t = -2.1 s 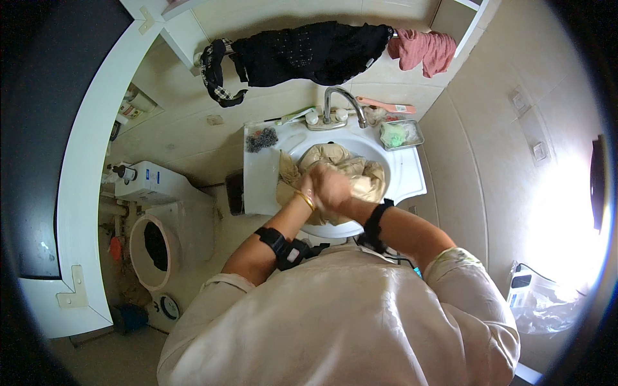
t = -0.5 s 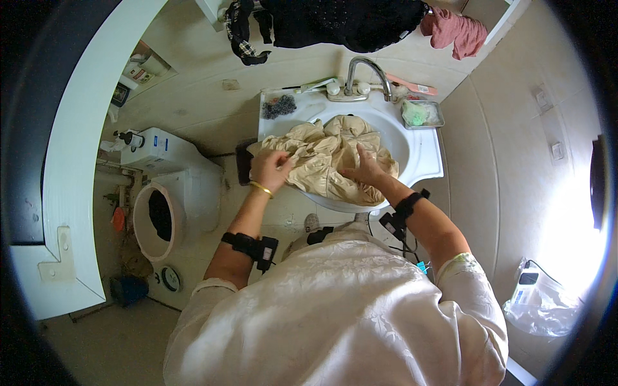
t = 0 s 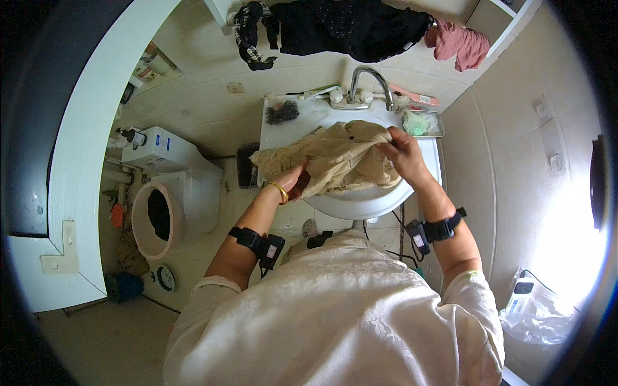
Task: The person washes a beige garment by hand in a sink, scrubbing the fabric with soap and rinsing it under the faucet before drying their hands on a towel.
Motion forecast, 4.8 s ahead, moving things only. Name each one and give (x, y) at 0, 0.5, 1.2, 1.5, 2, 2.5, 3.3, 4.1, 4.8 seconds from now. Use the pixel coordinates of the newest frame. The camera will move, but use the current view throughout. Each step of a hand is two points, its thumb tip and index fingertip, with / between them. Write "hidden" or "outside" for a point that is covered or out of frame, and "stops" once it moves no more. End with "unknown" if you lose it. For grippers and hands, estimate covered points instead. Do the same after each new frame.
beige garment: (340, 159) (339, 168) (339, 174) (345, 168) (344, 169) (344, 153) (357, 151) (354, 173) (354, 169)
left hand: (308, 159)/(304, 167) (287, 145)/(306, 137) (299, 154)/(316, 144) (339, 177)/(343, 172) (320, 118)/(321, 109) (318, 128)/(326, 114) (312, 115)/(306, 112) (343, 169)/(342, 154) (346, 153)/(338, 154)
right hand: (381, 150)/(380, 145) (375, 186)/(376, 175) (344, 163)/(337, 147) (368, 131)/(362, 130) (366, 132)/(357, 128) (360, 98)/(351, 93) (410, 128)/(400, 125) (360, 167)/(359, 153) (363, 152)/(364, 147)

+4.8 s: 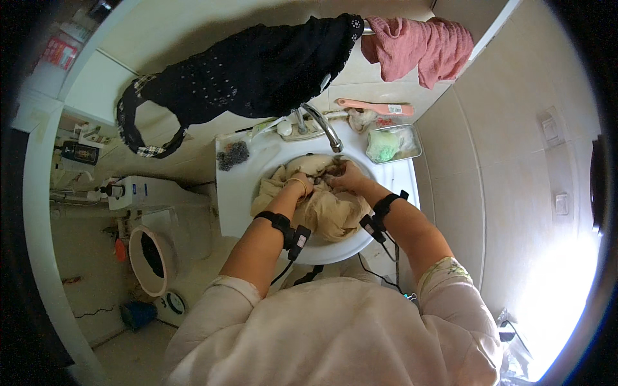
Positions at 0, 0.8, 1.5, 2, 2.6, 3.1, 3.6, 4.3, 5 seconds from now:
beige garment: (323, 200) (310, 220) (310, 221) (317, 223) (279, 216) (295, 213) (316, 241) (319, 277) (319, 277)
left hand: (313, 182)/(306, 183) (307, 177)/(322, 176) (289, 182)/(301, 174) (284, 181)/(302, 175) (231, 153)/(228, 152) (265, 189)/(259, 175) (309, 233)/(315, 223) (410, 376)/(418, 365) outside
right hand: (329, 182)/(332, 173) (313, 169)/(326, 164) (279, 193)/(290, 183) (283, 186)/(295, 176) (320, 215)/(329, 205) (328, 255)/(329, 239) (368, 285)/(379, 275) (416, 373)/(419, 369) outside

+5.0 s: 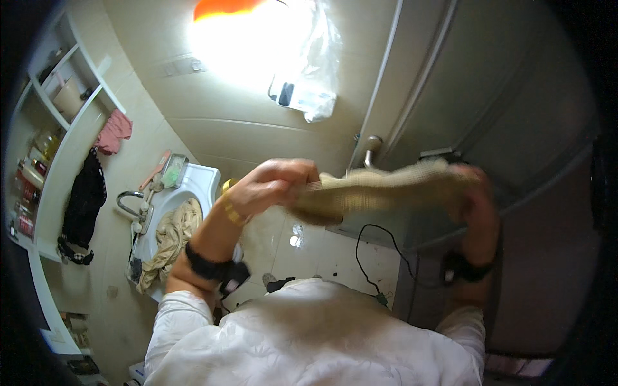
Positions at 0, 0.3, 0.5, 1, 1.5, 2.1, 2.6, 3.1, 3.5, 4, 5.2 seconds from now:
khaki terry towel: (381, 191) (325, 338) (288, 325) (280, 306) (264, 287) (285, 273) (192, 237) (318, 210) (376, 189) (384, 178) (363, 169)
left hand: (287, 199)/(293, 210) (130, 331)/(160, 355) (129, 373)/outside outside outside unknown
right hand: (472, 197)/(459, 183) (477, 365)/(448, 373) outside unknown

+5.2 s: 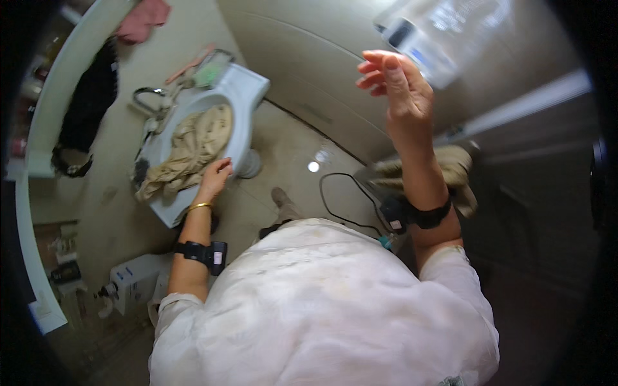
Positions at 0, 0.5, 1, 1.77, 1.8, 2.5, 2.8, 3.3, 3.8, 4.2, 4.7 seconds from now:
beige garment: (193, 150) (196, 132) (167, 117) (152, 108) (151, 108) (175, 124) (193, 124) (185, 126) (155, 129) (155, 132) (153, 120)
left hand: (237, 162)/(237, 158) (227, 135)/(213, 131) (178, 140)/(178, 132) (182, 142)/(178, 131) (185, 141)/(180, 130) (217, 149)/(217, 145) (206, 130)/(197, 125) (172, 141)/(173, 139) (150, 152)/(150, 149) (196, 172)/(199, 170) (192, 146)/(193, 148)
right hand: (395, 69)/(374, 70) (264, 122)/(268, 119) (213, 109)/(224, 116) (198, 111)/(193, 102) (198, 108)/(191, 100) (242, 147)/(230, 146) (246, 149)/(238, 147) (255, 141)/(246, 140) (217, 129)/(211, 120) (197, 144)/(200, 142) (205, 163)/(199, 164)

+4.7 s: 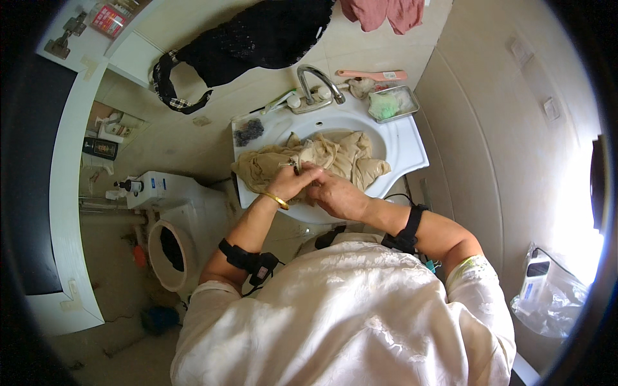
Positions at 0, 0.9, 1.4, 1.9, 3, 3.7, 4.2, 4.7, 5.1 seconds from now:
beige garment: (319, 159) (275, 135) (267, 134) (260, 149) (305, 88) (361, 164) (358, 164) (353, 168) (352, 165)
left hand: (319, 174)/(314, 166) (173, 91)/(198, 73) (92, 60)/(111, 52) (107, 122)/(120, 109) (93, 112)/(111, 93) (304, 147)/(319, 148) (305, 153)/(319, 151) (306, 157)/(319, 156) (306, 152)/(321, 150)
right hand: (320, 199)/(313, 193) (303, 163)/(299, 138) (300, 127)/(293, 99) (339, 127)/(337, 129) outside (434, 128)/(436, 124) (404, 144)/(401, 134) (402, 108)/(403, 106) (406, 105)/(407, 103)

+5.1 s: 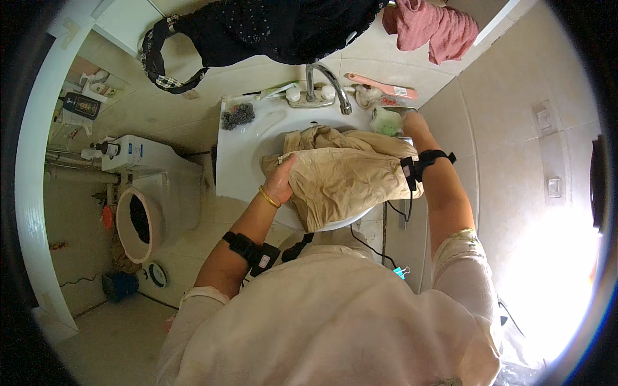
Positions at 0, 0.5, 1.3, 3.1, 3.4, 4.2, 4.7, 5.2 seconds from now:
beige garment: (338, 176) (353, 172) (352, 169) (344, 172) (330, 171) (336, 173) (336, 170) (328, 173)
small soap bar: hidden (330, 148) (330, 160) hidden hidden hidden hidden hidden
left hand: (293, 154)/(309, 153) (297, 155)/(317, 155) (307, 147)/(326, 153) (311, 136)/(331, 138) (296, 127)/(310, 124) (330, 137)/(349, 141) (315, 144)/(328, 151) (318, 137)/(328, 152)
right hand: (404, 122)/(406, 119) (327, 150)/(329, 148) (322, 169)/(325, 161) (310, 166)/(313, 155) (379, 135)/(372, 137) (340, 130)/(346, 143) (283, 163)/(294, 161) (334, 125)/(346, 138)

